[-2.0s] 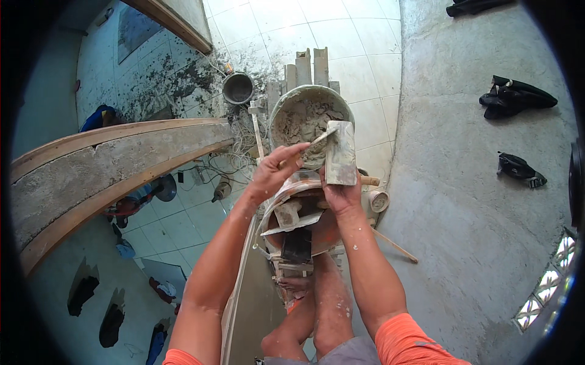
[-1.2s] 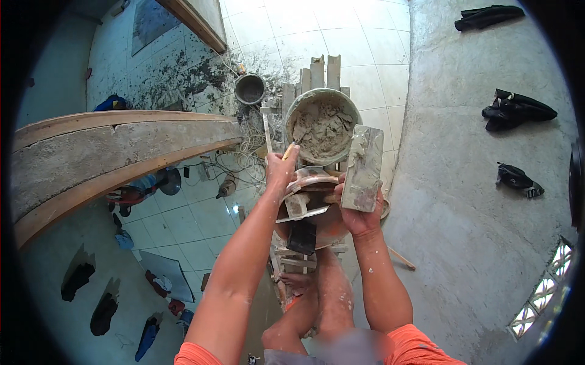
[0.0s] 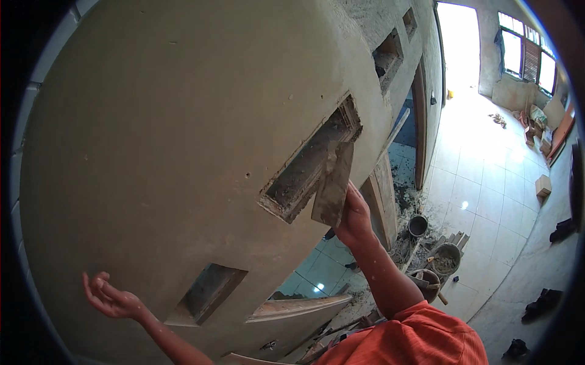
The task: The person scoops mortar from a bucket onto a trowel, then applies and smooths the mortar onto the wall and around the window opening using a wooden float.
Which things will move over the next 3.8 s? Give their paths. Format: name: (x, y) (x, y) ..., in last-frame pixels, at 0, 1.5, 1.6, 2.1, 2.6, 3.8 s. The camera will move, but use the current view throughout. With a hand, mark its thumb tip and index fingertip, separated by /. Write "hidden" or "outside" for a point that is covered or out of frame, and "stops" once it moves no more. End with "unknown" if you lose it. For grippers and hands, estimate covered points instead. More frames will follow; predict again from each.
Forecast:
rectangular wooden float: (333, 184) (326, 125) (296, 153) (317, 135) (352, 99) (331, 110)
right hand: (348, 184)/(333, 172) (332, 136)/(340, 121) (307, 168)/(311, 150) (321, 151)/(329, 133) (352, 110)/(363, 101) (339, 127)/(346, 111)

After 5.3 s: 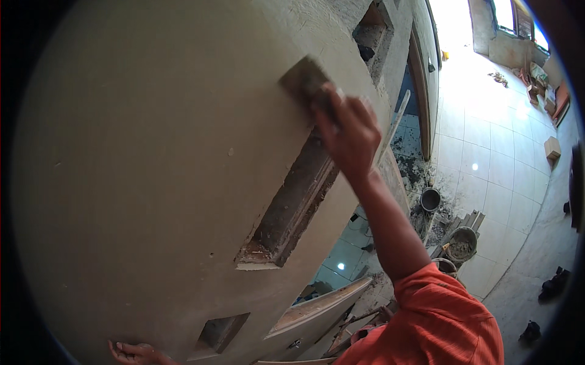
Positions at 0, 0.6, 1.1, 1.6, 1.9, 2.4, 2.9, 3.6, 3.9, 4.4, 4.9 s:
rectangular wooden float: (313, 89) (266, 175) (341, 120) (341, 86) (262, 184) (280, 159) (246, 227) (293, 151) (239, 267) (241, 257) (289, 153)
right hand: (318, 116)/(326, 92) (288, 188)/(288, 168) (339, 125)/(352, 114) (346, 91)/(357, 78) (283, 199)/(285, 175) (293, 178)/(299, 153) (265, 244)/(256, 229) (302, 165)/(311, 141) (259, 268)/(252, 252) (262, 257)/(252, 248) (301, 171)/(310, 149)

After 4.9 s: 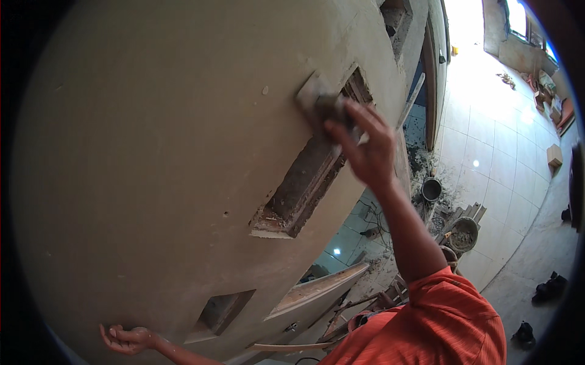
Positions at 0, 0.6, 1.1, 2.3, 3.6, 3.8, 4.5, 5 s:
rectangular wooden float: (323, 108) (333, 133) (315, 141) (323, 122) (323, 109) (248, 216) (334, 89) (324, 166)
left hand: (109, 332)/(101, 325) (109, 333)/(99, 324) (108, 329)/(98, 323) (106, 327)/(97, 322) (101, 324)/(94, 319) (103, 323)/(96, 319) (99, 322)/(93, 319) (103, 329)/(93, 325)
right hand: (334, 127)/(345, 105) (347, 136)/(347, 115) (327, 141)/(327, 118) (340, 123)/(333, 104) (320, 141)/(336, 117) (269, 221)/(269, 197) (336, 121)/(349, 96) (327, 188)/(321, 159)

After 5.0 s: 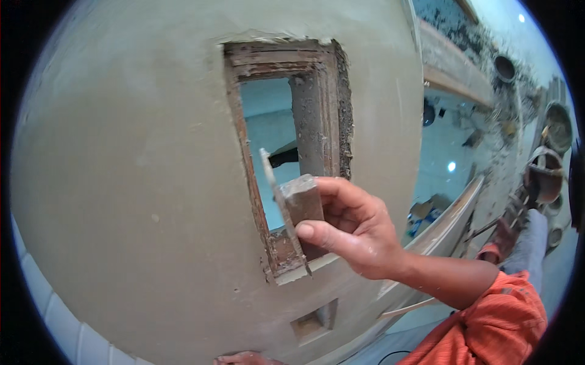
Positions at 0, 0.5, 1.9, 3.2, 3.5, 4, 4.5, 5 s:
rectangular wooden float: (292, 210) (269, 183) (329, 231) (419, 42) (511, 152) (525, 217) (509, 235) (482, 268)
left hand: (220, 360)/(214, 359) (220, 361)/(212, 360) (221, 358)/(217, 357) (227, 355)/(221, 353) (229, 357)/(221, 353) (400, 305)/(392, 291) (449, 299)/(453, 281) (452, 299)/(460, 281)
right hand: (302, 243)/(291, 197) (276, 181)/(263, 140) (328, 240)/(322, 208) (425, 27)/(418, 6) (523, 147)/(512, 141) (537, 212)/(529, 204) (517, 237)/(513, 221) (493, 266)/(483, 259)

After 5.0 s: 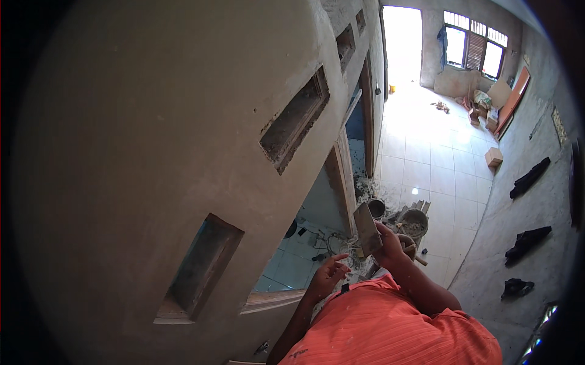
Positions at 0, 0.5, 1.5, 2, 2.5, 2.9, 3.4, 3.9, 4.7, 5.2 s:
rectangular wooden float: (367, 229) (378, 236) (360, 244) (359, 237) (370, 246) (369, 247) (371, 248) (374, 248) (383, 230) (391, 223)
small metal trowel with yellow handle: hidden hidden (402, 219) (402, 219) (401, 227) (410, 228) (411, 228) (414, 226) (416, 220) (403, 228)
left hand: (346, 268)/(347, 257) (354, 263)/(357, 256) (349, 240)/(359, 240) (353, 235)/(360, 234) (364, 243)/(371, 243) (362, 244)/(369, 244) (366, 246)/(372, 247) (369, 246)/(373, 247) (376, 230)/(383, 229) (383, 222)/(390, 221)
right hand: (375, 224)/(366, 221) (385, 231)/(377, 226) (368, 237)/(363, 236) (399, 235)/(398, 238) (398, 227)/(404, 228) (410, 229)/(408, 231) (412, 231)/(412, 232) (411, 229)/(412, 230) (414, 227)/(416, 224) (403, 237)/(404, 230)

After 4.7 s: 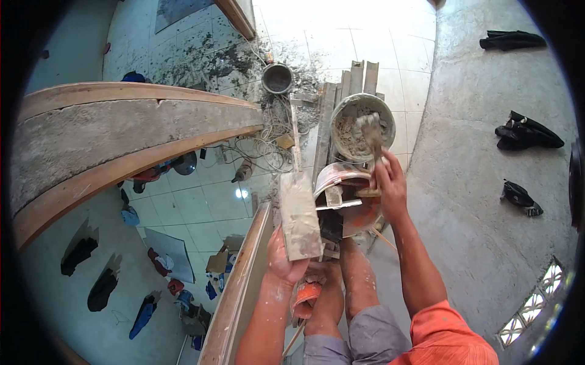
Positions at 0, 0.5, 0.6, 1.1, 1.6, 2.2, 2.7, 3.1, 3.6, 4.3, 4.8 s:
rectangular wooden float: (300, 216) (313, 222) (307, 224) (278, 252) outside hidden hidden hidden hidden hidden hidden
small metal trowel with yellow handle: (375, 146) (355, 231) (356, 228) (355, 133) (363, 162) (363, 162) (363, 162) (363, 162) hidden hidden hidden
left hand: (281, 224)/(296, 213) (287, 229)/(310, 218) (283, 232)/(305, 220) (242, 256)/(282, 244) outside unknown
right hand: (376, 167)/(376, 152) (360, 240)/(360, 232) (366, 237)/(364, 229) (352, 146)/(362, 134) outside unknown

